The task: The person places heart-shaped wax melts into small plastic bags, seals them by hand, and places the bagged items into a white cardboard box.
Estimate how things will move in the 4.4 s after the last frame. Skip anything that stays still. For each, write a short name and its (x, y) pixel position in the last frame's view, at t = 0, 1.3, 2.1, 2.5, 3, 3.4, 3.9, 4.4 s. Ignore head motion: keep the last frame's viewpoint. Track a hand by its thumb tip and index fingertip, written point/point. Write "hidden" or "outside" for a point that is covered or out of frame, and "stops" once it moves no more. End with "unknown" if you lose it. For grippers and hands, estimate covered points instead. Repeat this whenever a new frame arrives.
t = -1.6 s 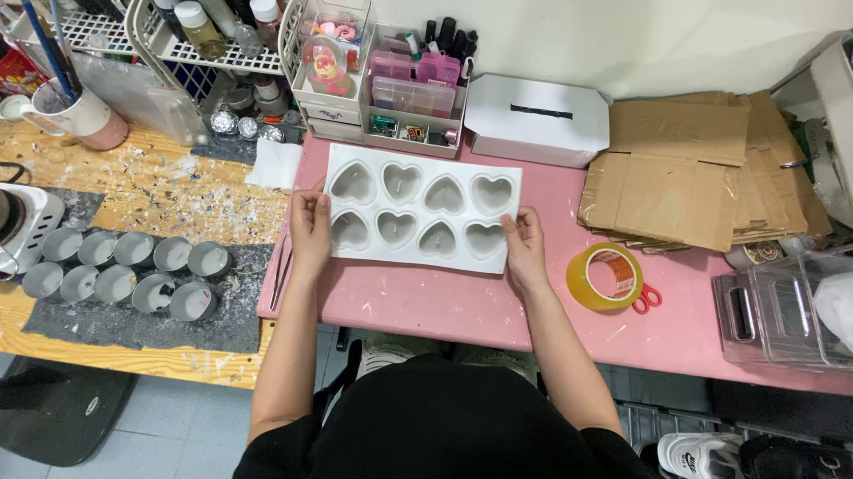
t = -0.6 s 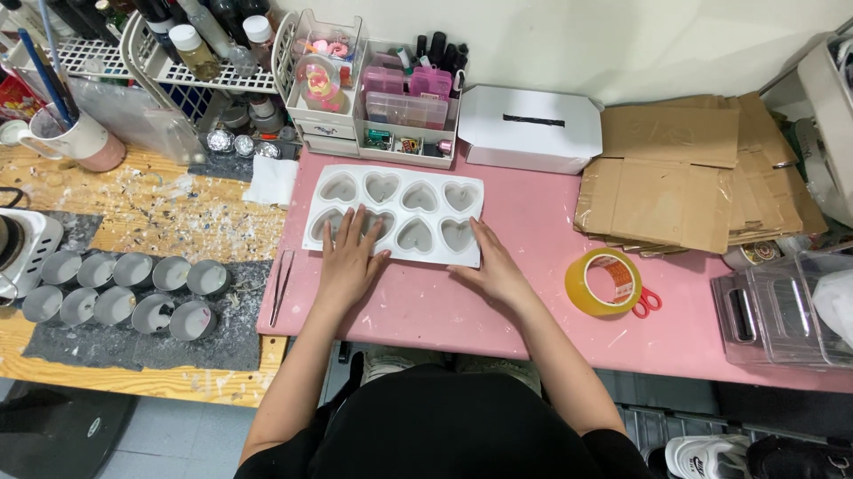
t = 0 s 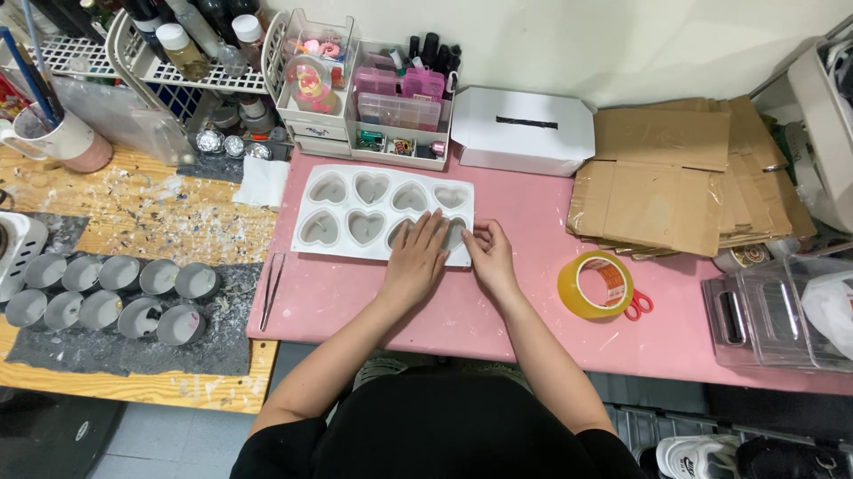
gray heart-shaped wax melt: (454, 236) (454, 236) (448, 231) (446, 232) (442, 229) (434, 228) (442, 229) (455, 224)
left hand: (447, 254)/(446, 220) (442, 253)/(441, 217) (459, 235)/(441, 214) (459, 234)/(444, 215) (448, 228)/(432, 217) (444, 228)/(420, 205) (436, 229)/(435, 222) (441, 234)/(438, 209)
right hand: (465, 232)/(470, 226) (463, 231)/(467, 217) (470, 235)/(474, 217) (466, 236)/(474, 218) (454, 248)/(467, 217) (447, 253)/(459, 217) (441, 245)/(447, 229) (464, 228)/(457, 232)

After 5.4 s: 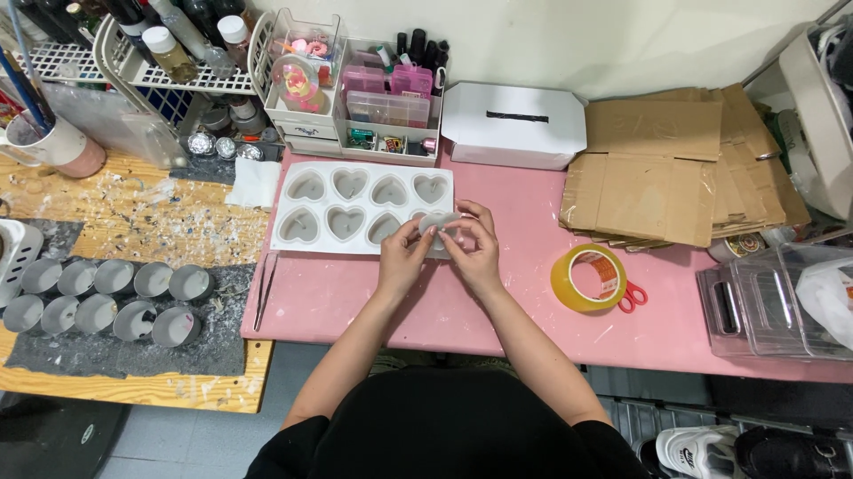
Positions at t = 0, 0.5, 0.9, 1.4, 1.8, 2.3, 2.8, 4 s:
white cardboard box: (513, 125) (513, 125) (513, 125) (517, 111) (517, 121) (523, 134) (534, 131) (513, 166)
left hand: (434, 231)/(433, 224) (427, 224)/(422, 209) (420, 213)/(412, 197) (426, 216)/(408, 188) (448, 205)/(440, 177) (463, 177)/(451, 151) (455, 176)/(454, 163) (488, 196)/(489, 179)
right hand: (441, 236)/(447, 227) (467, 213)/(477, 196) (510, 157)/(507, 156) (511, 134)/(500, 148) (520, 137)/(510, 156) (530, 167)/(516, 168) (543, 176)/(526, 163) (536, 238)/(540, 177)

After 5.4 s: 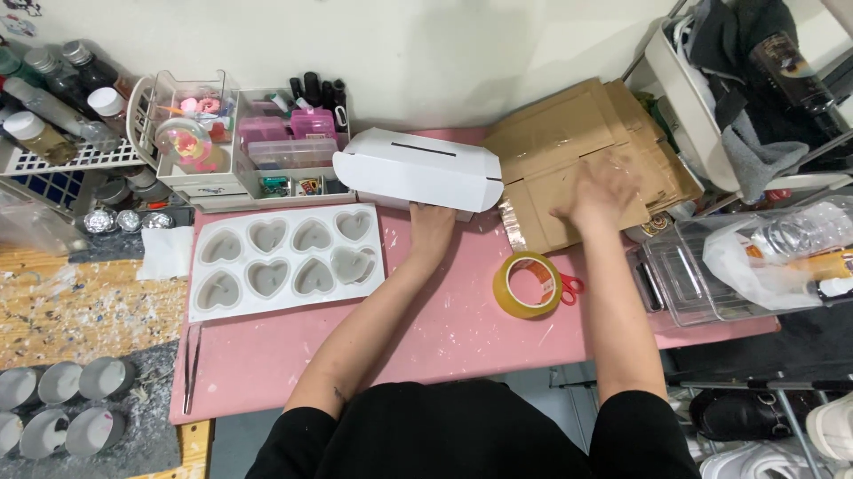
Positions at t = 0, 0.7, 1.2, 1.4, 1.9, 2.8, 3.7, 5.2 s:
white cardboard box: (420, 173) (421, 153) (422, 152) (421, 158) (430, 153) (427, 156) (432, 154) (420, 200)
small clear printed plastic bag: hidden hidden hidden hidden hidden (432, 179) (432, 163) (420, 250)
left hand: (443, 214)/(446, 204) (432, 215)/(436, 188) (415, 197)/(402, 160) (382, 165)/(374, 146) (383, 123)/(374, 75) (389, 133)/(380, 85) (402, 153)/(404, 128) (392, 256)/(394, 252)
right hand: (549, 216)/(586, 157) (488, 105)/(500, 92) (436, 162)/(433, 145) (431, 196)/(414, 167) (438, 210)/(421, 202) (427, 196)/(428, 193) (457, 161)/(459, 159) (451, 248)/(456, 220)

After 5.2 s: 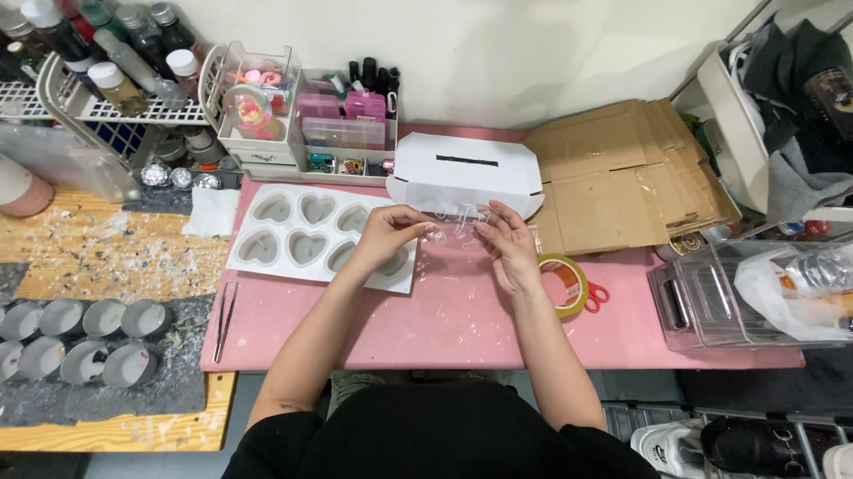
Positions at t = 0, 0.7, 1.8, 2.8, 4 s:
small clear printed plastic bag: (456, 226) (432, 264) (435, 261) (422, 274) (358, 305)
left hand: (428, 228)/(430, 225) (425, 262)/(422, 253) (422, 254)/(421, 231) (398, 297)/(404, 283) (342, 316)/(348, 301)
right hand: (486, 228)/(493, 203) (443, 257)/(439, 247) (446, 241)/(448, 238) (441, 294)/(436, 285) (395, 259)/(405, 251)

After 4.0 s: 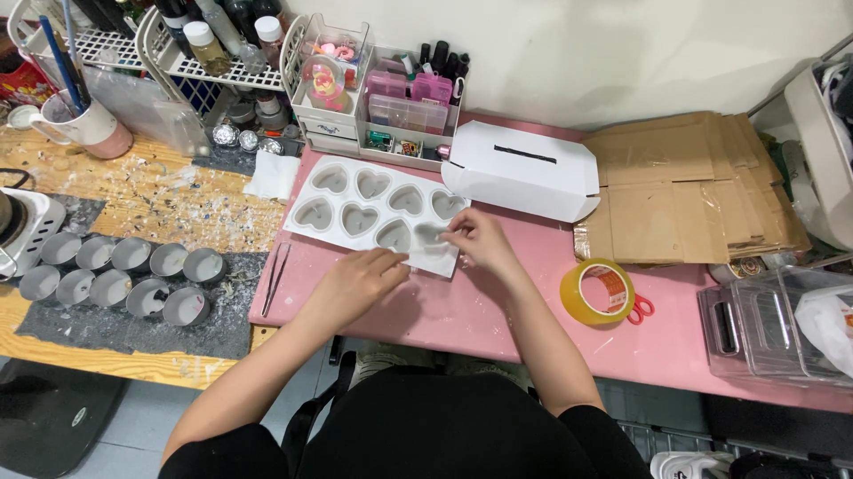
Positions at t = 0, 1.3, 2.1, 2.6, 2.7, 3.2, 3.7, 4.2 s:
gray heart-shaped wax melt: (431, 236) (508, 243) (507, 239) (516, 221) (518, 223) (524, 232) (533, 228) (532, 224)
small clear printed plastic bag: (408, 275) (474, 270) (480, 254) (499, 240) (504, 244) (504, 268) (523, 253) (515, 247)
left hand: (391, 283)/(399, 270) (497, 227)/(492, 220) (495, 222)/(495, 196) (494, 212)/(494, 199) (494, 214)/(493, 207) (497, 218)/(491, 211) (503, 248)/(511, 226) (494, 223)/(507, 213)
right hand: (443, 239)/(453, 234) (518, 218)/(518, 213) (521, 220)/(518, 215) (532, 232)/(539, 222) (541, 230)/(547, 226) (546, 237)/(563, 235) (561, 221)/(579, 225) (562, 217)/(580, 223)

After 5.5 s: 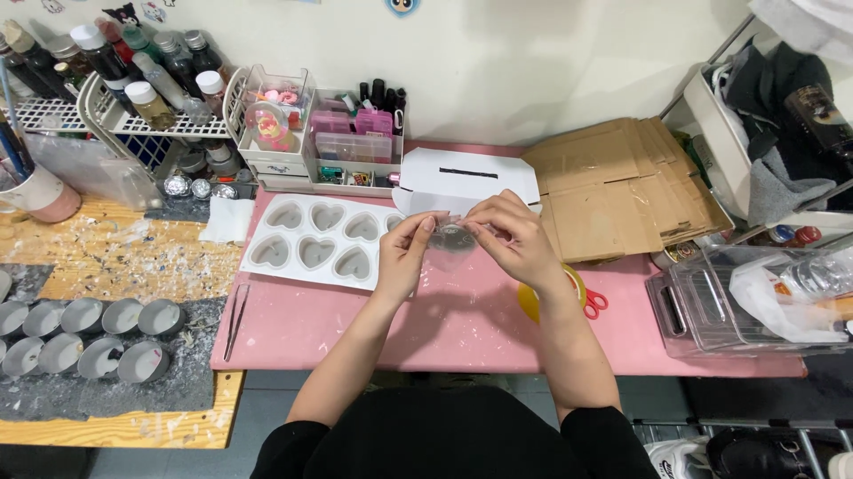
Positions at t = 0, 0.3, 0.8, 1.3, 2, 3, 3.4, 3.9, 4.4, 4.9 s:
gray heart-shaped wax melt: (453, 238) (444, 239) (450, 238) (445, 227) (444, 228) (436, 230) (440, 229) (446, 231) (448, 227) (448, 235)
left hand: (429, 221)/(445, 215) (423, 216)/(439, 210) (441, 219)/(448, 210) (434, 209)/(438, 206) (428, 212)/(431, 207) (420, 211)/(423, 207) (426, 217)/(427, 210) (431, 224)/(423, 211) (433, 225)/(435, 209) (433, 221)/(436, 214)
right hand: (469, 228)/(467, 224) (458, 236)/(460, 225) (467, 220)/(471, 217) (469, 218)/(464, 215) (473, 221)/(470, 218) (486, 213)/(488, 198) (459, 236)/(473, 210) (470, 226)/(470, 214) (473, 232)/(469, 219) (471, 231)/(468, 224)

